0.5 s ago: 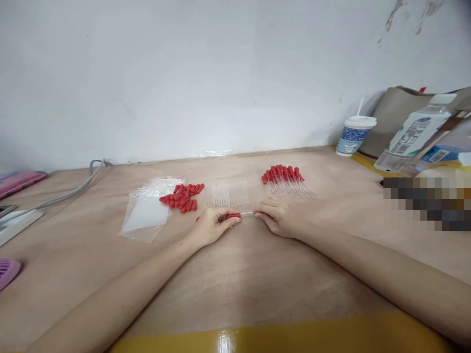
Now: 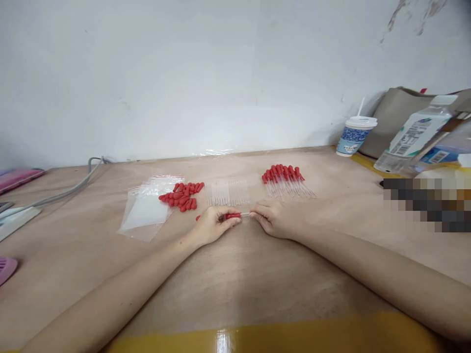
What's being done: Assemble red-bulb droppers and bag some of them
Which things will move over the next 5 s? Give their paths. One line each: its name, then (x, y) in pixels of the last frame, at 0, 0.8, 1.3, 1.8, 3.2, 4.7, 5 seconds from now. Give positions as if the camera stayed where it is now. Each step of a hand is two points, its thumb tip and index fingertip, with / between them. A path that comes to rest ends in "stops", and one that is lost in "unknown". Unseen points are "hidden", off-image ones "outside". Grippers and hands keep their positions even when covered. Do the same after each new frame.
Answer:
red rubber bulb: (233, 215) (233, 217) (270, 176) (268, 175) hidden hidden hidden
clear glass dropper tube: (248, 214) (247, 215) (279, 188) (273, 189) hidden hidden hidden
red rubber bulb: (198, 218) (198, 218) (206, 214) (224, 211) (227, 208) (231, 216) (231, 213)
clear glass dropper tube: hidden hidden hidden hidden (252, 201) (248, 213) (249, 211)
left hand: (240, 220)/(242, 219) (240, 219)/(243, 216) (209, 215)/(201, 213) (225, 213)/(227, 212) (230, 211)/(232, 208) (238, 218)/(239, 217) (237, 216)/(239, 214)
right hand: (251, 213)/(254, 219) (250, 215)/(255, 224) (276, 181)/(280, 191) (271, 179)/(277, 184) (264, 206)/(254, 202) (257, 213)/(250, 213) (258, 210)/(256, 214)

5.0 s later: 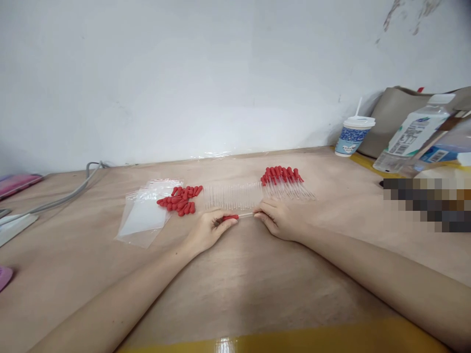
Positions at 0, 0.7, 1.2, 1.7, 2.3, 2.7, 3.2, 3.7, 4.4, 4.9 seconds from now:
red rubber bulb: (230, 217) (231, 223) (230, 222) (275, 166) (297, 177) hidden hidden hidden hidden hidden
clear glass dropper tube: (248, 215) (246, 221) (245, 220) (285, 179) hidden hidden hidden hidden hidden hidden
red rubber bulb: hidden hidden hidden hidden hidden hidden hidden hidden (236, 221) (236, 212)
clear glass dropper tube: hidden hidden hidden hidden hidden hidden (258, 193) (262, 193) (260, 206) (253, 212)
left hand: (236, 220)/(238, 218) (238, 226)/(239, 226) (237, 224)/(238, 224) (232, 220)/(234, 219) (233, 220)/(235, 221) (233, 220)/(235, 220) (232, 220)/(235, 219) (200, 204)/(196, 205) (237, 222)/(241, 219) (239, 215)/(240, 216)
right hand: (257, 213)/(255, 217) (251, 219)/(253, 226) (248, 219)/(254, 228) (283, 181)/(286, 190) (293, 179)/(295, 186) (274, 183)/(277, 189) (261, 187)/(262, 190) (265, 195)/(265, 197) (266, 210)/(264, 210) (260, 218)/(256, 216)

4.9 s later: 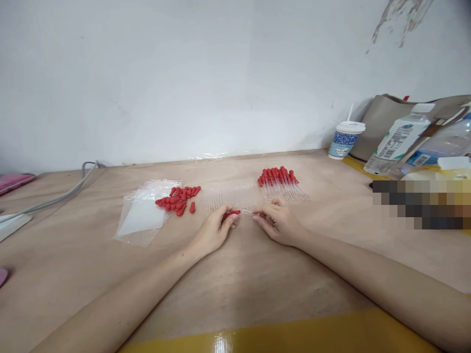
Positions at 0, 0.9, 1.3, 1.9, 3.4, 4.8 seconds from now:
red rubber bulb: (233, 212) (236, 217) (237, 222) (231, 217) (254, 176) hidden
clear glass dropper tube: (249, 212) (249, 215) (249, 219) (247, 215) (263, 191) hidden
left hand: (236, 215)/(237, 216) (239, 219)/(241, 222) (241, 224)/(243, 225) (238, 219)/(239, 221) (231, 220)/(233, 217) (230, 220)/(232, 217)
right hand: (256, 218)/(253, 216) (255, 217)/(249, 217) (256, 218)/(250, 218) (256, 214)/(253, 219) (265, 190)/(268, 200) (257, 192)/(257, 196)

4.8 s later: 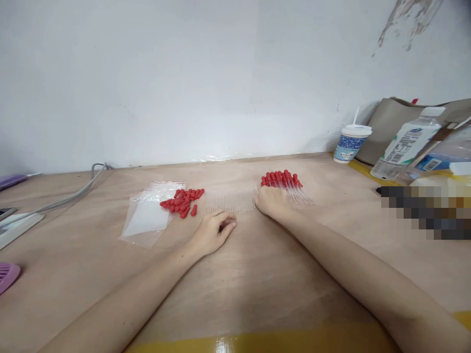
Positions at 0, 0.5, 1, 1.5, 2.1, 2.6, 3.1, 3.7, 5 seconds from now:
red rubber bulb: (194, 210) (212, 216) (233, 222) (234, 214) (237, 224) (236, 218) (237, 224) (234, 221) (235, 227)
clear glass dropper tube: (256, 198) (259, 203) (257, 214) (250, 216) (249, 223) (249, 218) (249, 223) (251, 219) (248, 224)
left hand: (234, 223)/(236, 220) (196, 206)/(196, 207) (234, 223)/(238, 221) (236, 218)/(238, 217) (240, 225)/(243, 226) (240, 221)/(241, 221) (241, 226)/(242, 227) (241, 226)/(242, 221) (241, 228)/(245, 225)
right hand: (261, 196)/(261, 199) (266, 206)/(263, 208) (265, 217)/(261, 216) (258, 221)/(255, 220) (257, 220)/(250, 223) (257, 220)/(254, 223) (255, 221)/(253, 226) (259, 219)/(257, 220) (249, 222)/(254, 233)

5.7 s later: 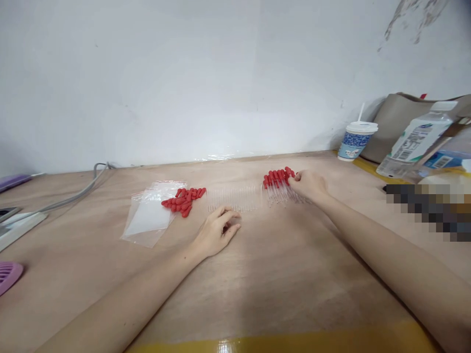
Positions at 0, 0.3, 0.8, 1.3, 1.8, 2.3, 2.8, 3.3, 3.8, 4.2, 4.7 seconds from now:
red rubber bulb: hidden hidden hidden hidden hidden hidden (223, 218) (240, 219) (242, 222) (244, 227) (244, 229)
clear glass dropper tube: hidden hidden (258, 197) (264, 202) (272, 203) (271, 205) (269, 203) (256, 219) (256, 222) stops
left hand: (238, 225)/(242, 219) (239, 224)/(242, 226) (238, 225)/(242, 226) (202, 215)/(209, 212) (183, 216)/(190, 215) (187, 218)/(191, 219) (215, 223)/(217, 221) (243, 221)/(245, 221) (247, 225)/(248, 227) (249, 230)/(251, 231) (249, 232)/(252, 231)
right hand: (293, 179)/(296, 187) (288, 182)/(295, 189) (261, 193)/(264, 195) (268, 201)/(272, 203) (277, 204)/(281, 207) (278, 205)/(280, 207) (276, 206)/(273, 205) (266, 221)/(263, 222) (264, 224)/(260, 226) stops

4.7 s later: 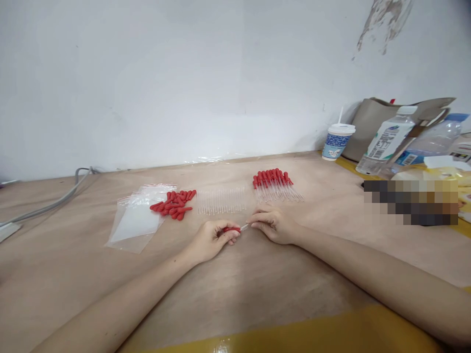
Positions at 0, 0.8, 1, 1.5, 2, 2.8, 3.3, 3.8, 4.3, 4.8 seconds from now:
red rubber bulb: (233, 229) (230, 223) (230, 224) (229, 225) (228, 221) (249, 183) stops
clear glass dropper tube: (247, 226) (246, 222) (246, 223) (244, 224) (242, 222) (253, 194) stops
clear glass dropper tube: hidden hidden hidden hidden hidden hidden (244, 199) (244, 203) (249, 212) (245, 216)
left hand: (238, 232)/(242, 231) (236, 228)/(238, 227) (237, 230)/(239, 229) (236, 229)/(239, 229) (233, 226)/(234, 216) (231, 226)/(233, 225) (231, 226)/(234, 226) (201, 211)/(201, 212) (197, 204)/(197, 206) (231, 222)/(232, 214)
right hand: (254, 223)/(247, 227) (255, 222)/(252, 226) (252, 224)/(250, 228) (247, 224)/(249, 232) (248, 223)/(250, 230) (252, 189)/(256, 193) (247, 193)/(249, 196) (251, 205)/(249, 204) (258, 215)/(253, 214) (254, 219)/(251, 219)

